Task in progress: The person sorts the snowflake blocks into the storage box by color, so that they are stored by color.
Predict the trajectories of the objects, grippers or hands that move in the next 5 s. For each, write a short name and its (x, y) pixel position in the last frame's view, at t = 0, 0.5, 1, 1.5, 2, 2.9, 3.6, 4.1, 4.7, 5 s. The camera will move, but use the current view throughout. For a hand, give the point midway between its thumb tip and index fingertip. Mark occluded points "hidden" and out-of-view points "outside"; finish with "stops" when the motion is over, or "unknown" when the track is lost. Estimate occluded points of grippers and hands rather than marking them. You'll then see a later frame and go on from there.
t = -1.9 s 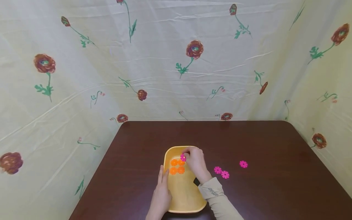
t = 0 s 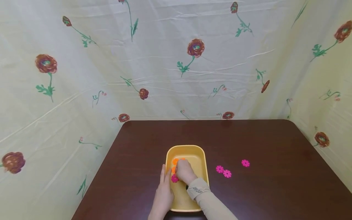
pink snowflake block: (227, 174) (227, 174) (227, 174) hidden hidden (227, 172) (228, 172) (230, 176) (222, 164) (217, 158)
right hand: (173, 173) (173, 172) (176, 162) (204, 149) (207, 157) (220, 170) (222, 173) (222, 173) (215, 161) (211, 155)

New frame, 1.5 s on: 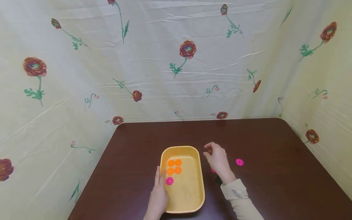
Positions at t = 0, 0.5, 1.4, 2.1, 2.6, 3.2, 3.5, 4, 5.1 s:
pink snowflake block: hidden hidden (221, 172) (222, 172) (224, 175) (216, 164) (211, 158) (199, 157) (180, 167)
right hand: (198, 150) (201, 157) (214, 169) (216, 172) (216, 173) (210, 162) (205, 155) (193, 154) (174, 163)

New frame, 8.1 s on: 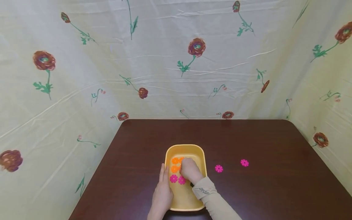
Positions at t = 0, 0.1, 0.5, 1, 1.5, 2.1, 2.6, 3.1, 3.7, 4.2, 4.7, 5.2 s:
right hand: (177, 172) (177, 172) (178, 166) (178, 154) (188, 147) (198, 149) (205, 157) (208, 163) (210, 164) (211, 167) (212, 168) (210, 165)

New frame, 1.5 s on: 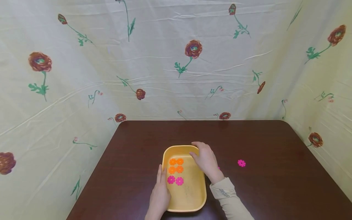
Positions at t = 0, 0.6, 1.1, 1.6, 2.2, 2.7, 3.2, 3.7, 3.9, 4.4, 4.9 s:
pink snowflake block: (216, 169) (216, 169) (216, 169) (216, 169) (216, 169) (215, 169) (217, 171) (216, 171) (214, 165) (208, 158) (198, 158)
right hand: (186, 148) (196, 150) (202, 158) (206, 164) (208, 165) (208, 168) (209, 168) (207, 166) (206, 161) (199, 152) (189, 153)

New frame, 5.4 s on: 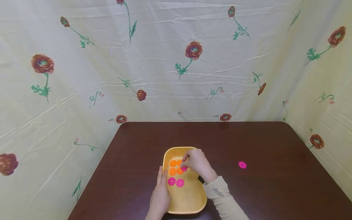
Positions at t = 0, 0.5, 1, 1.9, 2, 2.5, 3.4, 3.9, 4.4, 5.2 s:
pink snowflake block: (184, 168) (179, 175) (177, 182) (174, 192) stops
right hand: (177, 164) (171, 170) (170, 176) (168, 186) (168, 185) (166, 184) (168, 181) (175, 165) (190, 155) (212, 154)

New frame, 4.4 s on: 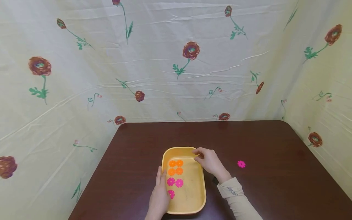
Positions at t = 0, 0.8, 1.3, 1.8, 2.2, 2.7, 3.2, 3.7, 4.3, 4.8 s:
pink snowflake block: (241, 164) (241, 164) (241, 164) (241, 164) (241, 164) (241, 164) (234, 181) (234, 179) (231, 177) (225, 170)
right hand: (189, 155) (211, 153) (224, 157) (228, 160) (230, 162) (231, 163) (228, 175) (228, 179) (226, 176) (220, 168)

